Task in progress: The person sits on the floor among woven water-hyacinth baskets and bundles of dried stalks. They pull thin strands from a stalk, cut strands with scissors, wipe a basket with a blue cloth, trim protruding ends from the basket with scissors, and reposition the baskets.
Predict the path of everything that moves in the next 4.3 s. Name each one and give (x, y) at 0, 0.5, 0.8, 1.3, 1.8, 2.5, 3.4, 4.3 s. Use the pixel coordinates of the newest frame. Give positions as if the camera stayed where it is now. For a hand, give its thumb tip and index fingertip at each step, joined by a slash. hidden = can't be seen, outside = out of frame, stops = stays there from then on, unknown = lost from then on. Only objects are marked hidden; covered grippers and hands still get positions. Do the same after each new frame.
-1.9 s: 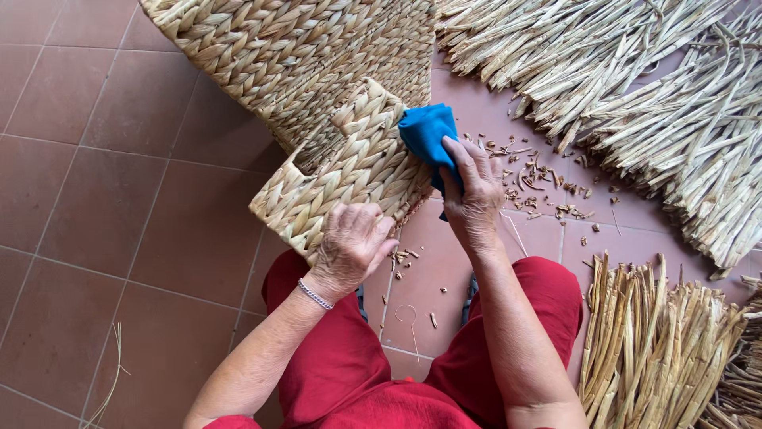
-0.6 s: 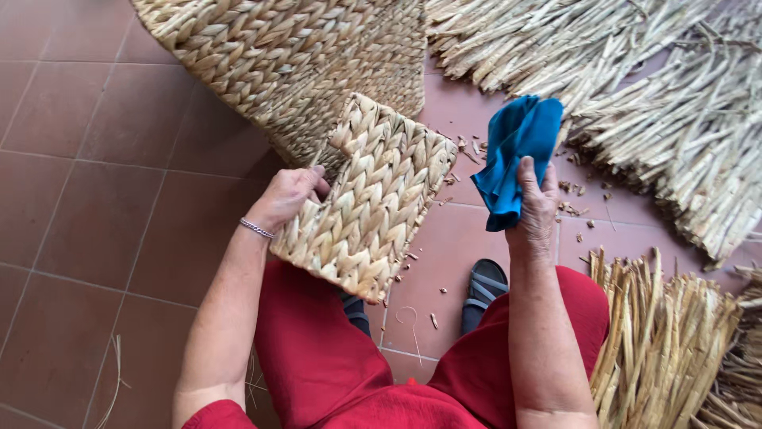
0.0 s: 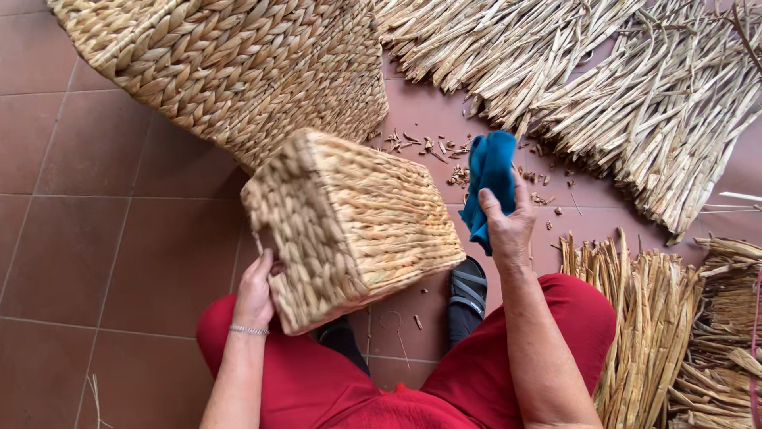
small rectangular woven basket: (351, 226) (339, 251) (341, 254) (337, 253) (328, 251) (368, 249) (358, 256) (362, 257)
blue cloth: (491, 185) (413, 207) (277, 278) (364, 213) (411, 194) (364, 211) (427, 207) (425, 206)
left hand: (259, 247)/(275, 249) (241, 280)/(247, 272) (236, 284)/(251, 273) (236, 273)/(235, 259) (242, 274)/(241, 255) (276, 279)/(274, 260) (304, 263)/(301, 263) (308, 266)/(312, 260)
right hand: (482, 192)/(503, 168) (401, 234)/(410, 205) (328, 292)/(298, 272) (377, 243)/(362, 215) (415, 221)/(404, 191) (388, 235)/(367, 214) (433, 230)/(429, 205) (432, 230)/(428, 205)

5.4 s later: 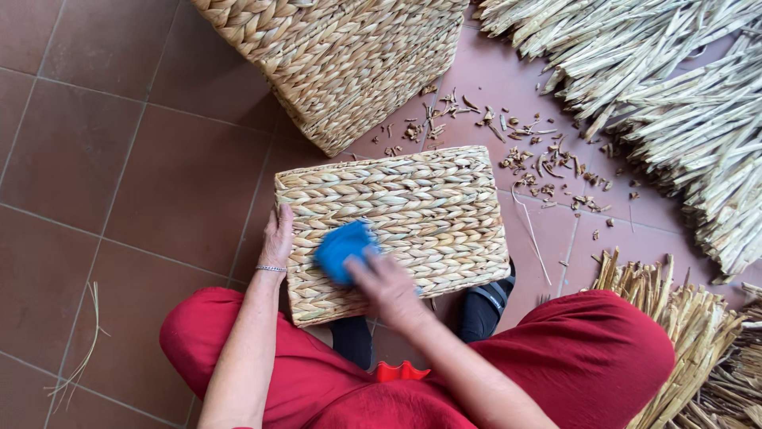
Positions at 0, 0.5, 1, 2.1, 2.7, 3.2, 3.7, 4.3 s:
small rectangular woven basket: (391, 232) (387, 226) (382, 219) stops
blue cloth: (345, 250) (406, 221) (376, 262) stops
black-handled scissors: (543, 300) (543, 300) (543, 300) (543, 300) (546, 303) (509, 221) (454, 195) (436, 192)
left hand: (287, 202)/(288, 196) (289, 200)/(287, 185) (356, 200)/(352, 182) (381, 180)/(377, 185) (388, 186)/(386, 184) (385, 189)/(388, 185) (384, 190)/(384, 183) (381, 190)/(382, 187)
right hand: (380, 280)/(358, 255) (421, 258)/(407, 228) (500, 297)/(507, 274) (509, 362)/(525, 357) (526, 333)/(542, 317) (508, 259)/(516, 222) (467, 231)/(459, 195) (443, 225)/(435, 186)

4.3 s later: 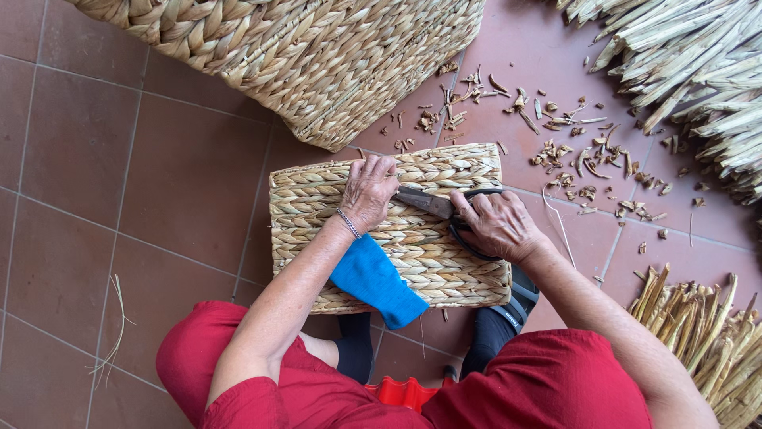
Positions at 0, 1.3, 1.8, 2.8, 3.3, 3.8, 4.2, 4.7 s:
black-handled scissors: (450, 210) (484, 199) (522, 196) (516, 196) (495, 183) (543, 173) (527, 192) (506, 198)
left hand: (391, 191)/(392, 189) (394, 177)/(393, 178) (416, 158)/(417, 157) (437, 158)/(442, 154) (437, 130)/(439, 133) (395, 150)/(396, 148) (432, 160)/(432, 155) (428, 149)/(426, 147)
right hand: (461, 233)/(454, 190) (498, 226)/(505, 186) (529, 231)/(543, 193) (518, 228)/(521, 188) (496, 213)/(493, 166) (520, 206)/(543, 171) (520, 228)/(539, 192) (508, 232)/(510, 191)

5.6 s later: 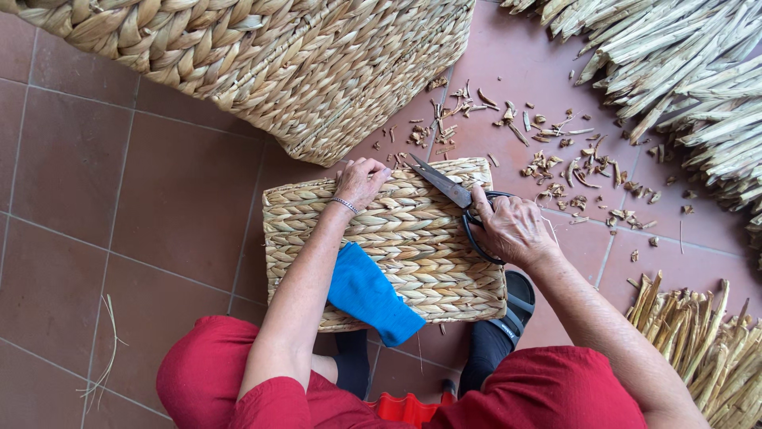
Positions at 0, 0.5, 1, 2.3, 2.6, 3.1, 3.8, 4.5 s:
black-handled scissors: (462, 199) (516, 187) (537, 238) (569, 291) (563, 304) (694, 266) (243, 291) (212, 298)
left hand: (394, 169)/(388, 170) (373, 150)/(375, 150) (312, 187)/(311, 185) (295, 246)/(286, 245) (295, 243)/(287, 245) (278, 205)/(279, 207) (286, 194)/(290, 196) (277, 196)/(284, 195)
right hand: (471, 228)/(478, 182) (509, 213)/(528, 184) (533, 263)/(552, 235) (544, 283)/(559, 277) (560, 271)/(573, 270) (710, 187)/(702, 187) (332, 238)/(320, 267) (288, 244)/(293, 270)

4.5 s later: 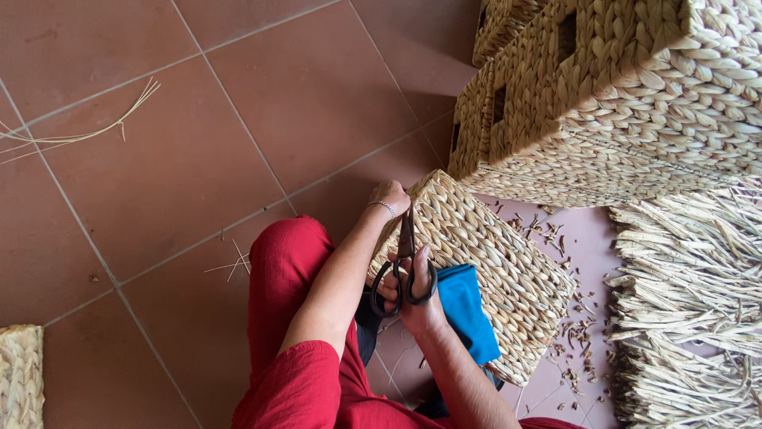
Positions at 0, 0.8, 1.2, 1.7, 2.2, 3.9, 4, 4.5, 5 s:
small rectangular woven basket: (470, 276) (470, 276) (470, 276) (470, 276) (470, 276) (532, 329) (525, 328) (521, 331) (507, 325)
blue cloth: (467, 312) (467, 312) (467, 312) (454, 330) (453, 282) (520, 325) (518, 328) (558, 362) (556, 373)
black-handled scissors: (406, 253) (408, 245) (598, 326) (547, 415) (532, 411) outside stops
left hand: (408, 194)/(405, 195) (393, 168)/(387, 171) (442, 282)/(470, 239) (417, 314)/(444, 303) (434, 277)/(429, 252) (469, 314)/(476, 271) (463, 305)/(462, 260) (464, 300)/(472, 268) (458, 283)/(459, 264)
right hand: (430, 248)/(390, 258) (411, 249)/(397, 253) (571, 325)/(569, 325) (519, 394)/(522, 407) (495, 386)/(511, 402) (474, 338)/(491, 326) (458, 338)/(495, 326) (514, 352)/(527, 352) (527, 362)/(539, 368)

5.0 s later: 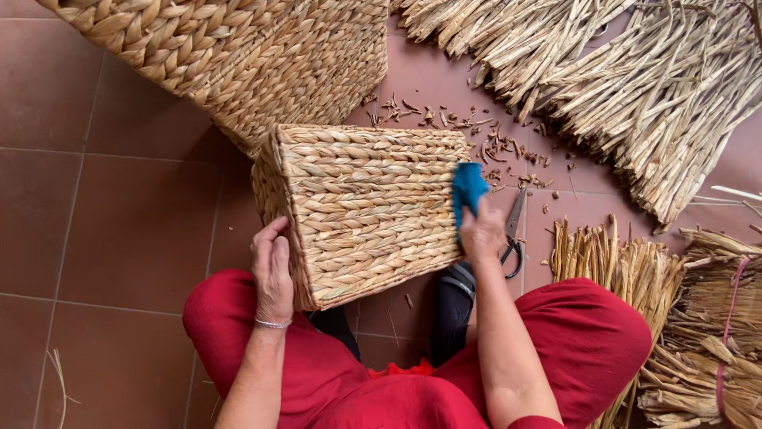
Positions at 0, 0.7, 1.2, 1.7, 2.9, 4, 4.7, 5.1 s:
small rectangular woven basket: (367, 214) (376, 207) (371, 209) (378, 186) (395, 199) (401, 193) (418, 205) (424, 218)
blue cloth: (468, 191) (349, 160) (482, 188) (506, 182) (515, 159) (312, 271) (325, 254) (490, 184)
left hand: (281, 238)/(284, 220) (268, 190)/(253, 184) (252, 187)/(255, 185) (231, 198)/(275, 179) (281, 202)/(278, 192) (290, 208)/(275, 189) (290, 222)/(287, 206) (307, 241)/(301, 225)
right hand: (462, 203)/(477, 195) (369, 184)/(365, 158) (478, 176)/(477, 178) (510, 173)/(503, 166) (508, 179)/(527, 161) (354, 290)/(333, 270) (366, 279)/(342, 257) (485, 206)/(500, 188)

